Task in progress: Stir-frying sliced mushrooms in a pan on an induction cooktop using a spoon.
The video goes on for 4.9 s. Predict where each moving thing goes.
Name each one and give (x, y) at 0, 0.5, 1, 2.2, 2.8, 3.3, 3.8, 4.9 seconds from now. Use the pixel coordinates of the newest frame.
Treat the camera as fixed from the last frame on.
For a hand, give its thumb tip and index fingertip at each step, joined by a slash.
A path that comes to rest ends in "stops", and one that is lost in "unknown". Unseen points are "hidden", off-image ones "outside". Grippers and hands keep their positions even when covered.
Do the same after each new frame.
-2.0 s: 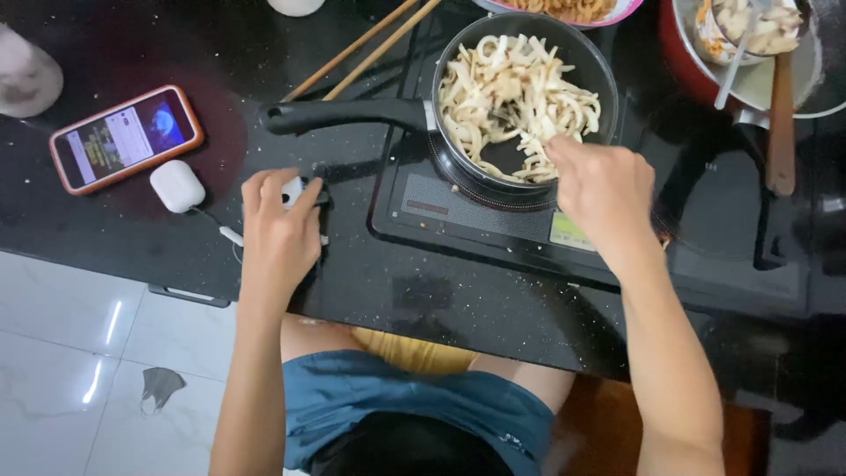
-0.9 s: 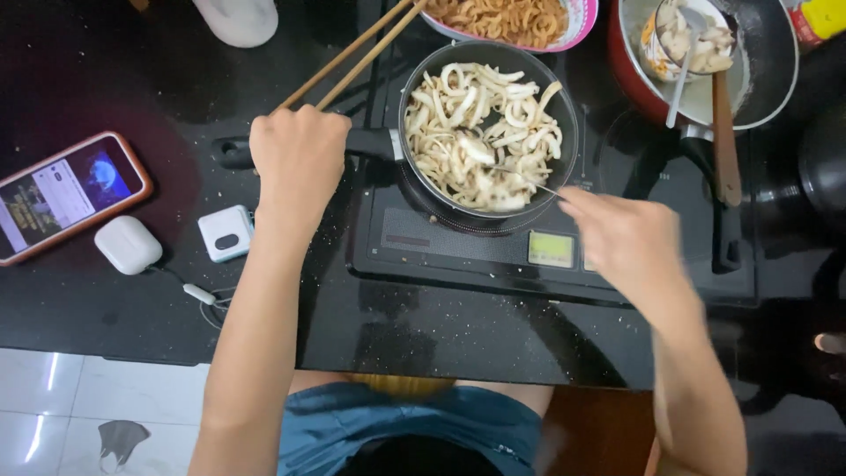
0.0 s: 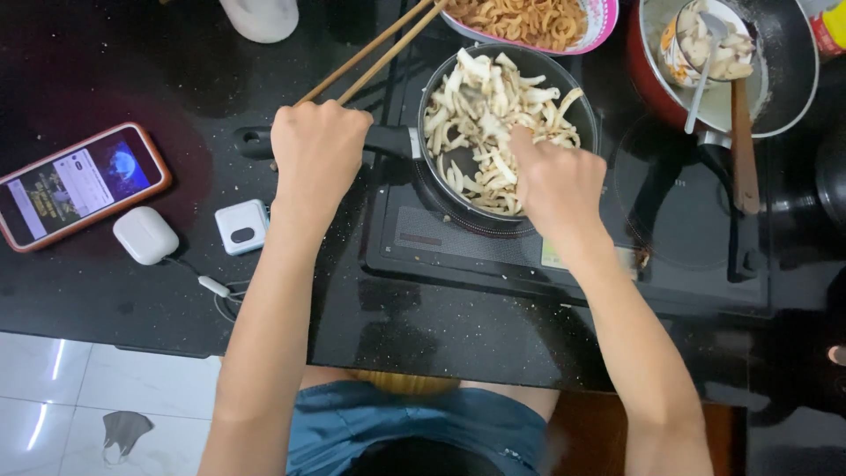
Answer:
metal spoon: (486, 114) (529, 205) (520, 99) (500, 170) (488, 124) (489, 134) (510, 185) (494, 177)
left hand: (337, 128)/(343, 143) (345, 128)/(357, 128) (338, 128)/(343, 141) (330, 131)/(339, 145) (333, 131)/(342, 139) (332, 134)/(338, 142) stops
right hand: (523, 149)/(521, 158) (587, 218)/(572, 227) (549, 134)/(547, 148) (549, 182)/(529, 187) (537, 168)/(511, 167) (533, 176)/(522, 178) (573, 213)/(551, 215) (554, 216)/(535, 217)

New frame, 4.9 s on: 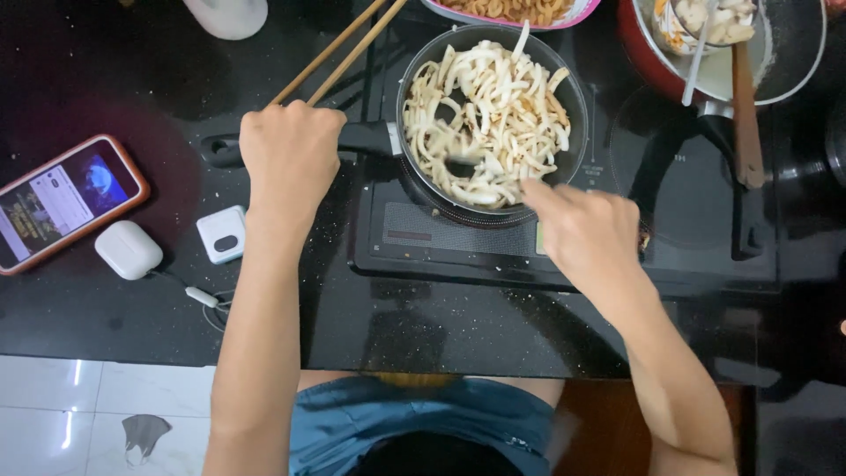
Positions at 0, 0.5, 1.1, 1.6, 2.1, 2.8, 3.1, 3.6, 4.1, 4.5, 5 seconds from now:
metal spoon: (478, 167) (524, 83) (523, 211) (501, 118) (491, 150) (530, 124) (568, 109) (518, 134) (465, 130) (502, 86) (545, 186)
right hand: (544, 204)/(524, 206) (534, 116)/(530, 121) (583, 232)/(557, 226) (556, 156)/(544, 163) (534, 183)/(517, 185) (573, 166)/(563, 158) (602, 142)/(599, 152) (572, 170)/(552, 164) (524, 171)/(503, 175) (538, 126)/(535, 139) (646, 218)/(598, 215)

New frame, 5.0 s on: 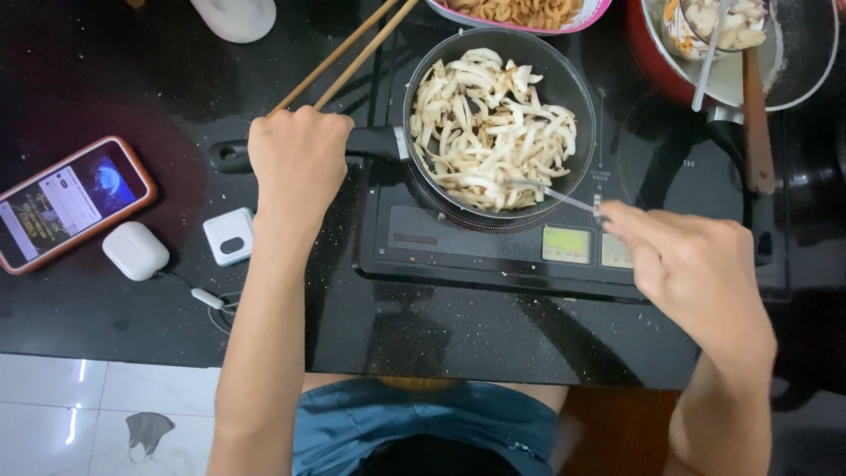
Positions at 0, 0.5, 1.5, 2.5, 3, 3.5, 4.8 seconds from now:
metal spoon: (553, 193) (505, 128) (510, 201) (490, 185) (480, 125) (453, 113) (534, 218)
right hand: (656, 227)/(606, 223) (545, 158)/(533, 171) (562, 223)/(533, 212) (559, 215)/(531, 209) (529, 167)/(508, 169) (498, 149)/(486, 146) (646, 237)/(583, 249)

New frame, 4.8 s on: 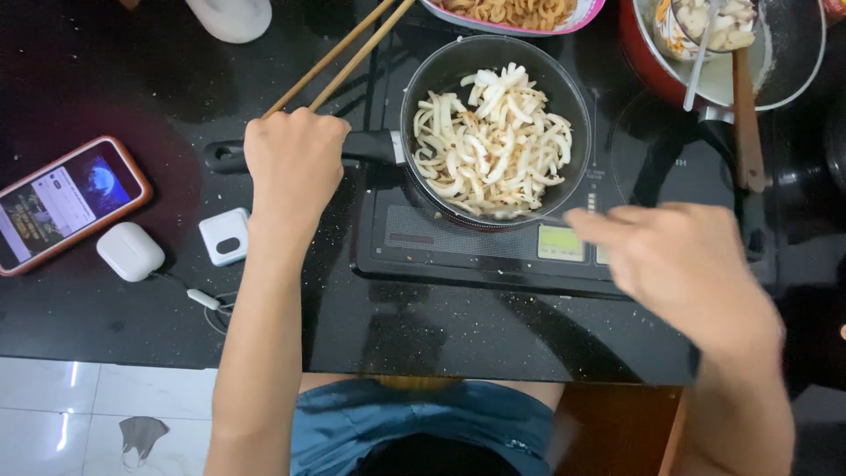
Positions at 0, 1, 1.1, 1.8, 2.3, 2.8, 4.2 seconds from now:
metal spoon: (531, 216) (467, 153) (481, 176) (518, 103) (500, 130) (472, 170) (505, 148)
right hand: (642, 233)/(580, 246) (530, 198)/(507, 184) (541, 211)/(518, 199) (557, 150)/(545, 157) (540, 165)/(526, 168) (524, 199)/(501, 193) (559, 176)/(540, 179)

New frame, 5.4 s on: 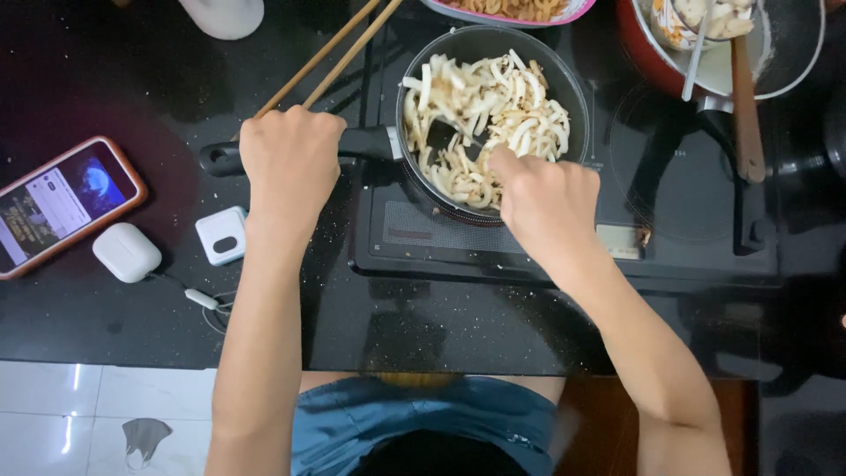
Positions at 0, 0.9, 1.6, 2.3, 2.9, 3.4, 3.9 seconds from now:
metal spoon: (465, 135) (487, 156) (519, 207) (520, 84) (547, 195) (481, 113) (550, 111)
left hand: (307, 142)/(311, 146) (300, 145)/(326, 152) (306, 139)/(323, 148) (305, 145)/(313, 150) (307, 144)/(326, 151) (323, 142)/(326, 138) (318, 141)/(329, 139)
right hand: (513, 174)/(506, 178) (563, 197)/(528, 170) (565, 228)/(557, 217) (570, 120)/(573, 139) (617, 216)/(590, 200) (543, 156)/(518, 135) (584, 141)/(587, 172)

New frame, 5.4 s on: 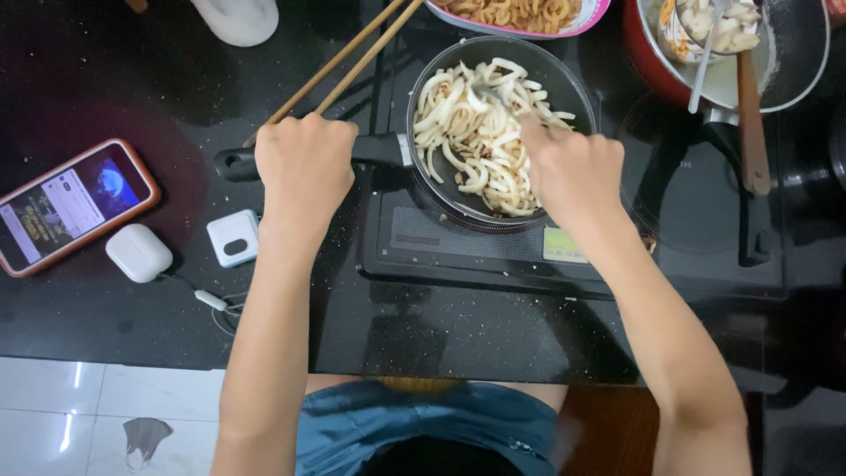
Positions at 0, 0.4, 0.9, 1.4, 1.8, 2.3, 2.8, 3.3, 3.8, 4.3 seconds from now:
metal spoon: (497, 100) (544, 182) (527, 132) (561, 140) (538, 200) (550, 111) (526, 180) (572, 167) (533, 147) (488, 173)
right hand: (533, 143)/(535, 149) (598, 214)/(580, 196) (605, 159)/(572, 169) (604, 176)/(609, 185) (615, 220)/(620, 249) (597, 147)/(590, 149) (576, 215)/(566, 221) (608, 201)/(615, 195) (587, 172)/(575, 162) (524, 191)/(503, 190)

